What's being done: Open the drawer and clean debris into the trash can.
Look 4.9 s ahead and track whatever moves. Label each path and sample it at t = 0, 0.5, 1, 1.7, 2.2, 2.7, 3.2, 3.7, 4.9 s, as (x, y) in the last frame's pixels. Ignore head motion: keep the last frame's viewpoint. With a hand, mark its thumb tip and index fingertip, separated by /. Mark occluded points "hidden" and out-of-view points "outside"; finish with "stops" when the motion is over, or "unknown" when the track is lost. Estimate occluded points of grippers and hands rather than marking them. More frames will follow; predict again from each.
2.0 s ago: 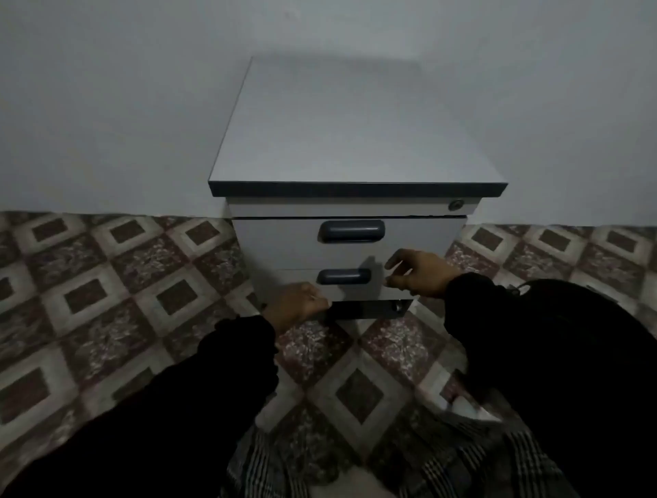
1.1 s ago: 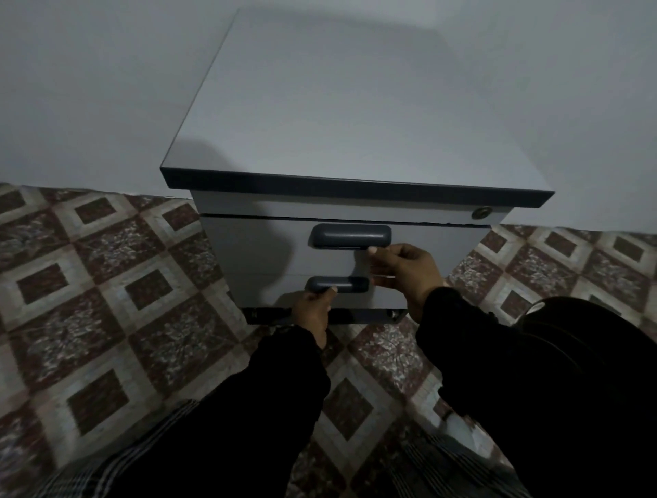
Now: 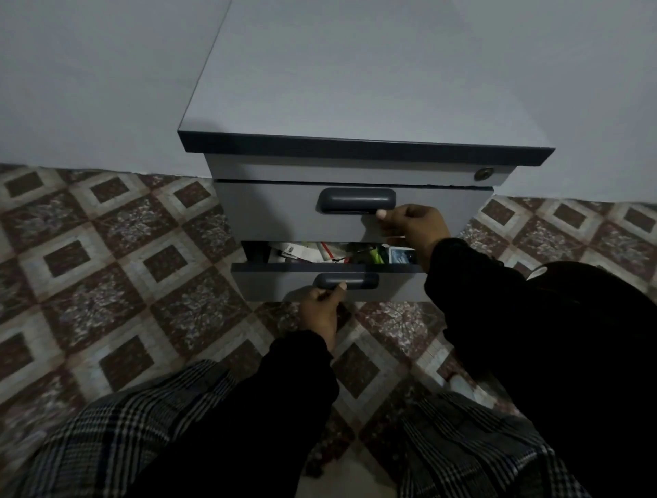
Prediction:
grey lower cabinet drawer: (341, 274) (345, 289) (345, 302) (346, 339) (341, 346) stops
dark round trash can: (590, 300) (590, 300) (590, 300) (590, 300) (590, 300) (590, 300) (590, 300) (569, 344) (508, 328)
left hand: (343, 285)/(338, 289) (324, 294)/(314, 294) (300, 316)/(294, 312) (289, 394)/(286, 386) (281, 430)/(282, 416) (318, 402)/(317, 382) (486, 337)/(480, 316) (543, 350)/(543, 341) (472, 345)/(471, 327)
right hand: (377, 211)/(383, 217) (389, 283)/(399, 273) (405, 319)/(405, 313) (417, 386)/(431, 383) (418, 414)/(433, 405) (417, 399)/(429, 392) (559, 346)/(559, 334) (654, 398)/outside (559, 367)/(568, 334)

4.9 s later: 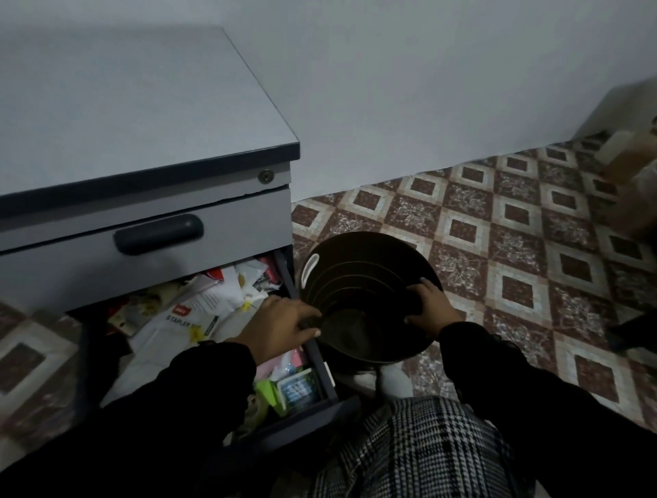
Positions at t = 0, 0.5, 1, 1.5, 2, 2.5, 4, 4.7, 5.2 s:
white stapler package: (166, 341) (166, 341) (179, 345) (176, 363) (168, 364) (154, 365) (348, 314) hidden hidden
pink stapler package: (265, 359) (265, 359) (248, 340) (253, 345) (251, 348) (250, 338) (376, 313) hidden hidden
left hand: (321, 327)/(323, 311) (195, 351)/(195, 332) (184, 380)/(153, 337) (179, 380)/(167, 356) (170, 367)/(145, 346) (153, 365)/(124, 346) (346, 283)/(325, 267) (214, 347)/(202, 331) (182, 374)/(160, 330)
right hand: (405, 316)/(408, 285) (277, 323)/(276, 298) (243, 345)/(266, 300) (244, 351)/(274, 309) (242, 357)/(276, 305) (244, 344)/(277, 312) (390, 288)/(401, 284) (273, 327)/(282, 312) (253, 361)/(270, 312)

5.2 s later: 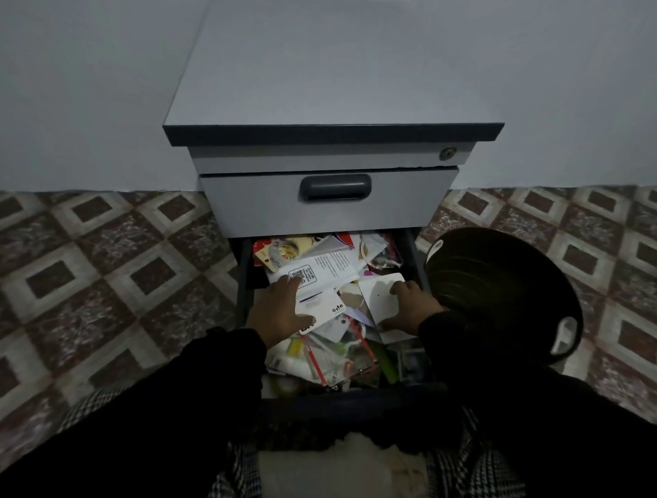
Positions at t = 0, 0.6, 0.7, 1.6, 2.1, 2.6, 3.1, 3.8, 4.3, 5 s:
white paper with QR code: (316, 274) (321, 276) (321, 276) (330, 301) (400, 290) (473, 290) (471, 324) hidden hidden hidden
plain white jewelry card: (387, 305) (386, 314) (387, 314) (398, 311) (470, 303) (532, 313) (490, 329) hidden hidden hidden
torn cardboard packaging: (353, 298) (353, 298) (353, 298) (353, 298) (353, 298) (353, 298) (353, 298) (353, 298) (366, 302) (371, 320)
left hand: (315, 317)/(299, 274) (313, 311)/(295, 282) (317, 308)/(294, 267) (309, 297)/(301, 297) (378, 287)/(381, 273) (464, 285)/(463, 273) (414, 284)/(409, 272) (315, 322)/(300, 295) (312, 320)/(285, 295) (307, 315)/(304, 304)
right hand: (377, 326)/(394, 285) (381, 317)/(405, 282) (386, 313)/(407, 284) (404, 302)/(414, 288) (478, 295)/(483, 286) (538, 300)/(544, 295) (486, 291)/(500, 286) (374, 311)/(382, 291) (372, 318)/(384, 272) (384, 311)/(395, 296)

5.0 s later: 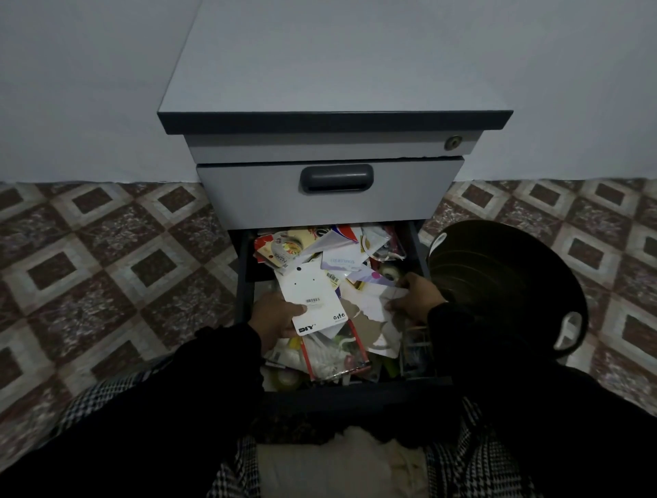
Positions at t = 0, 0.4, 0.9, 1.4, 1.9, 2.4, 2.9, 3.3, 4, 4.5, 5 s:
white DIY earring card: (312, 299) (311, 299) (312, 301) (310, 305) (334, 304) (449, 290) (481, 283) (469, 312) hidden hidden hidden
torn cardboard packaging: (372, 313) (371, 314) (373, 312) (380, 306) (410, 302) (509, 286) (517, 304) (503, 316) stops
white-purple packet with red-edged clear wrapper: (331, 347) (331, 347) (331, 347) (331, 347) (331, 347) (331, 347) (331, 347) (331, 347) (331, 347) (322, 311) (323, 310)
left hand: (307, 308)/(304, 297) (306, 308)/(301, 298) (305, 311)/(301, 302) (302, 315)/(301, 303) (321, 312)/(319, 298) (428, 289)/(431, 286) (467, 280)/(467, 277) (451, 284)/(447, 280) (302, 318)/(295, 302) (314, 326)/(296, 284) (304, 324)/(293, 312)
right hand: (386, 304)/(396, 289) (384, 303)/(396, 287) (387, 302)/(399, 287) (409, 297)/(415, 290) (458, 290)/(461, 283) (576, 275)/(580, 270) (559, 286)/(561, 280) (513, 293)/(524, 289) (378, 315)/(380, 307) (366, 322)/(379, 291) (372, 324)/(380, 288)

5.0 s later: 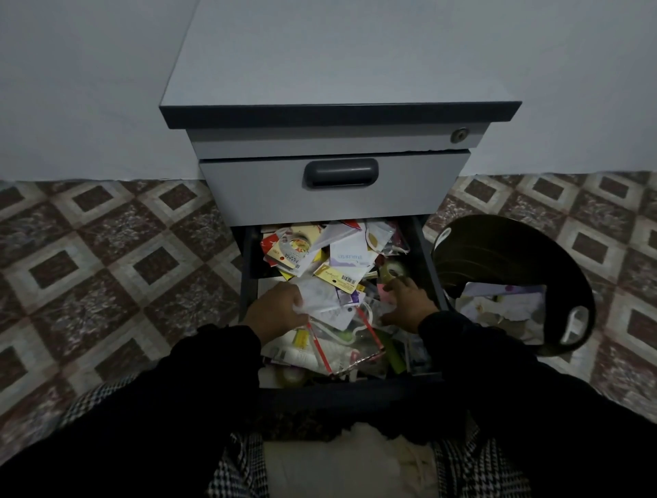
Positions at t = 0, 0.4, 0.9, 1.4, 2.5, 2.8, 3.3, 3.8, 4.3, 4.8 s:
white-purple packet with red-edged clear wrapper: (328, 306) (325, 306) (330, 304) (325, 304) (320, 304) (315, 304) (307, 311) (335, 309) (295, 292) (364, 287)
clear plastic blister pack with yellow sticker: (386, 306) (390, 301) (393, 300) (392, 300) (396, 302) (398, 302) (399, 301) (431, 291) (451, 292) (496, 300)
left hand: (308, 320)/(298, 309) (301, 300)/(288, 300) (306, 320)/(316, 298) (301, 298)/(278, 297) (309, 305)/(303, 305) (302, 297)/(298, 292) (289, 305)/(275, 295) (316, 294)/(301, 276) (281, 280)/(260, 260) (350, 271)/(328, 249)
right hand: (377, 320)/(385, 284) (391, 311)/(407, 279) (393, 314)/(415, 284) (392, 315)/(413, 286) (385, 304)/(412, 288) (388, 307)/(416, 283) (390, 314)/(416, 280) (431, 313)/(443, 283) (446, 305)/(462, 278) (474, 308)/(493, 278)

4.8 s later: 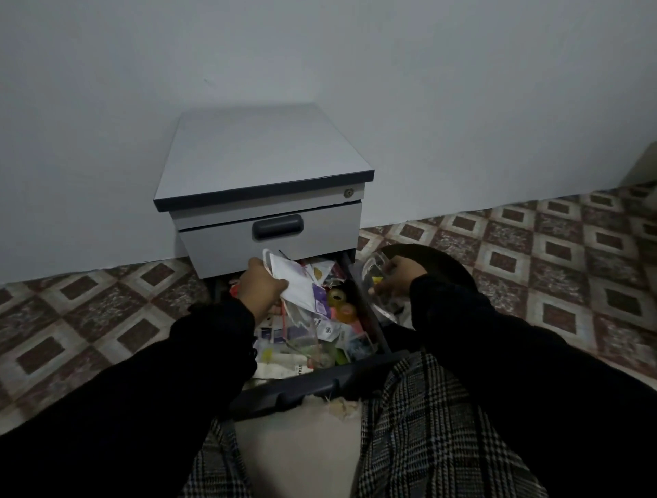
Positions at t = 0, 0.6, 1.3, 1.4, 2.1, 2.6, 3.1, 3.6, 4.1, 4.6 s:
white-purple packet with red-edged clear wrapper: (297, 293) (398, 280) (385, 297) stops
clear plastic blister pack with yellow sticker: (382, 286) (438, 267) hidden hidden hidden hidden hidden hidden hidden hidden
white packet with purple barcode strip: hidden hidden hidden (297, 333) (297, 333) (296, 330) (295, 326) (290, 331) (289, 321) (285, 318)
white and yellow packet with gold circle: (302, 291) (302, 291) (302, 291) (302, 291) (302, 291) (302, 291) (300, 293) (312, 308) (311, 317) (322, 316)
left hand: (285, 282)/(270, 272) (391, 262)/(378, 251) (347, 283)/(344, 280) (325, 293)/(319, 289) (272, 337)/(270, 332) (272, 341)/(270, 330) (281, 339)/(268, 330) (272, 341)/(270, 332) (281, 327)/(276, 325) (271, 323)/(264, 317)
right hand: (368, 293)/(382, 275) (435, 279)/(449, 266) (383, 282)/(388, 276) (362, 288)/(367, 282) (301, 310)/(312, 315) (303, 301)/(312, 309) (299, 304)/(309, 303) (322, 329)/(326, 325) (313, 325)/(325, 322) (327, 316)/(330, 315)

